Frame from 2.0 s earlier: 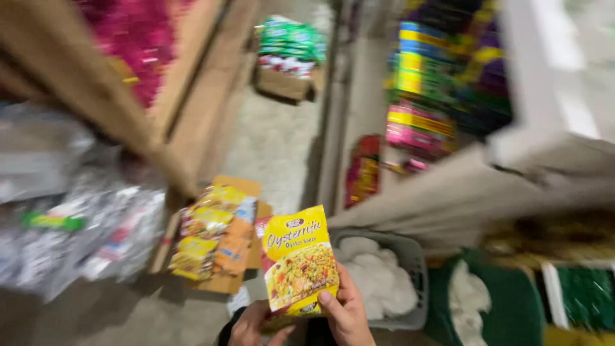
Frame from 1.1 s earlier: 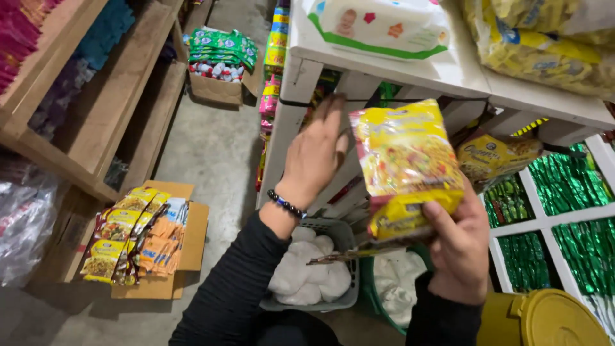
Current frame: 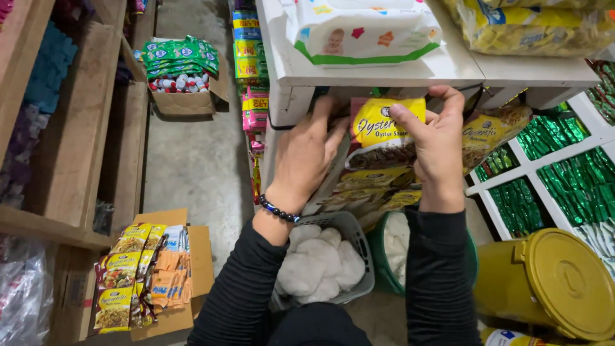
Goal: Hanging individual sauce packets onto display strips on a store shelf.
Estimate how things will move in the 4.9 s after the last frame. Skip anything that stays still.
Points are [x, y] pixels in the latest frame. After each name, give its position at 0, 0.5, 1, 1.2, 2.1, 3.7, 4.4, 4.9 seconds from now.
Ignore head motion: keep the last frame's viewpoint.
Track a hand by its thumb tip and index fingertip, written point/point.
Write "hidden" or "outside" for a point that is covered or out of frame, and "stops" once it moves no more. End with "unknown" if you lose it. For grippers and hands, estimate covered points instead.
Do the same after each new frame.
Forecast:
yellow oyster sauce packet strip: [380, 149] [361, 168] [384, 175] [393, 167] [357, 151] [328, 138] stops
left hand: [342, 127]/[335, 92] [339, 189]/[335, 181] [331, 163]/[350, 167] [341, 186]/[349, 177] [335, 126]/[328, 118] unknown
right hand: [397, 109]/[431, 88] [374, 124]/[411, 109] [415, 196]/[416, 176] [427, 162]/[422, 143] [389, 119]/[400, 103] [311, 227]/[311, 219] [158, 304]/[157, 303] [145, 314]/[145, 310]

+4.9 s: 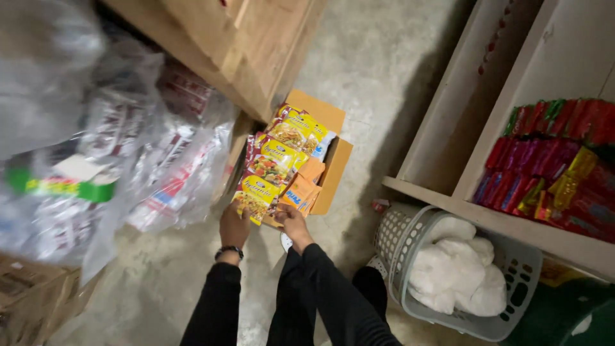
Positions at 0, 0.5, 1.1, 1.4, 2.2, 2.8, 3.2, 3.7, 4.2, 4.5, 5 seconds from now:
yellow oyster sauce packet strip: [272, 168] [275, 168] [421, 300] outside hidden hidden outside hidden hidden hidden hidden
left hand: [247, 209]/[239, 202] [242, 198]/[234, 194] [392, 320]/[392, 309] unknown
right hand: [279, 214]/[278, 207] [266, 210]/[267, 207] [438, 262]/[411, 269] [478, 332]/[476, 300] unknown

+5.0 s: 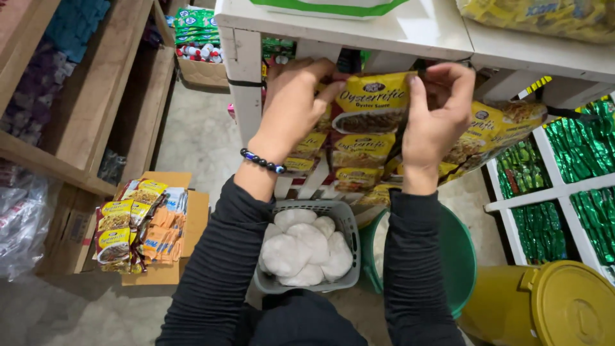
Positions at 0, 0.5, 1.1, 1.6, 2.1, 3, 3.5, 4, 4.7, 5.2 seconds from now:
yellow oyster sauce packet strip: [367, 125] [356, 125] [350, 128] [354, 123] [345, 121] stops
yellow oyster sauce packet strip: [119, 221] [119, 221] [119, 221] [119, 221] [119, 221] [119, 221] [119, 230] [113, 223] [190, 234] [355, 192]
left hand: [341, 82]/[339, 74] [340, 79]/[337, 69] [339, 80]/[338, 70] [341, 85]/[340, 73] [301, 187]/[297, 174] [122, 284]/[122, 284] [125, 266]/[111, 263] [117, 251]/[109, 254] [201, 266]/[204, 257] [322, 222]/[324, 209]
right hand: [416, 77]/[437, 74] [385, 106]/[387, 103] [362, 162]/[366, 155] [347, 180]/[360, 175] [309, 228]/[312, 220] [170, 258]/[170, 262] [148, 264]/[152, 252] [143, 248]/[145, 247] [220, 246]/[222, 227] [385, 234]/[391, 197]

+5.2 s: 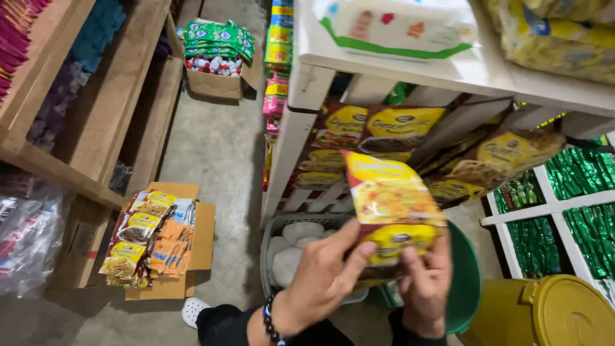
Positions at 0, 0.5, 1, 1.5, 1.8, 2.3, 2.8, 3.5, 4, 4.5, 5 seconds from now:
yellow oyster sauce packet strip: [392, 211] [443, 168] [411, 141] [391, 142] [392, 156] [366, 127] [372, 132] [387, 124] [359, 164] [333, 135] [333, 135]
left hand: [361, 240]/[360, 227] [331, 125]/[335, 114] [330, 121]/[338, 104] [374, 179]/[366, 167] [383, 157]/[379, 148] [347, 101]/[344, 91] [346, 120]/[358, 103] [374, 118]/[377, 110] [369, 116]/[374, 111] [374, 134]/[394, 108] [263, 264]/[263, 256]
right hand: [415, 251]/[417, 215] [466, 174]/[480, 133] [431, 122]/[433, 98] [412, 118]/[413, 98] [426, 152]/[439, 117] [407, 108]/[419, 92] [394, 118]/[402, 98] [398, 123]/[400, 103] [426, 117]/[439, 105] [435, 132]/[440, 116] [270, 250]/[274, 249]

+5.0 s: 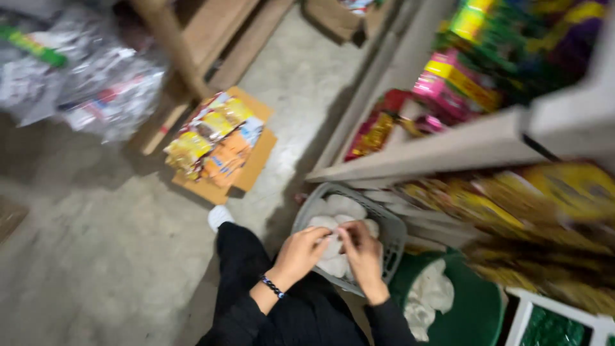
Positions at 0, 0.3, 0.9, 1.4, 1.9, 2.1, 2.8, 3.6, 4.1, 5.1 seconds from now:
yellow oyster sauce packet strip: [207, 132] [207, 132] [203, 125] [209, 135] [216, 133] [233, 148] [369, 292] outside outside outside
left hand: [330, 242]/[332, 233] [246, 212]/[246, 208] [186, 150]/[182, 145] [190, 149]/[182, 133] [206, 151]/[205, 148] [229, 175]/[225, 167] [349, 315]/[347, 302] outside [584, 207]/outside outside
right hand: [340, 231]/[343, 231] [266, 200]/[270, 204] [220, 167]/[220, 164] [208, 157]/[215, 151] [230, 159]/[227, 158] [259, 184]/[256, 181] [389, 290]/[394, 268] outside outside outside

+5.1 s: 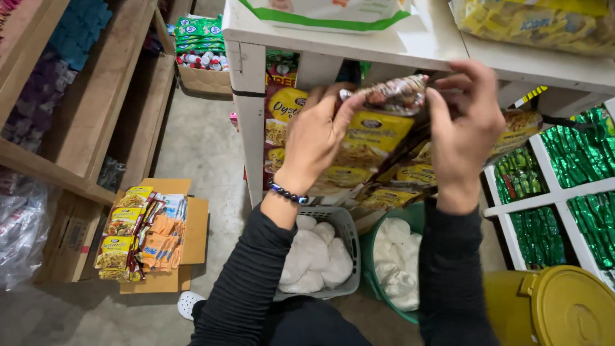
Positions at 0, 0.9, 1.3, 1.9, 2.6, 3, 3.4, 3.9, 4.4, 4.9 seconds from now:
yellow oyster sauce packet strip: [373, 130] [379, 162] [389, 130] [368, 140] [369, 127] hidden hidden hidden hidden hidden
left hand: [360, 100]/[354, 86] [322, 75]/[326, 66] [340, 80]/[333, 66] [351, 96]/[343, 77] [308, 199]/[310, 184] [198, 271]/[200, 267] [119, 282]/[120, 282] [112, 274]/[103, 267] [117, 273]/[107, 266] [126, 275]/[109, 266]
right hand: [431, 93]/[444, 75] [418, 169]/[427, 170] [427, 82]/[433, 80] [408, 97]/[412, 97] [398, 146]/[417, 136] [225, 251]/[224, 245] [156, 265]/[155, 267] [141, 263]/[139, 261] [132, 267]/[137, 263] [135, 274]/[142, 266]

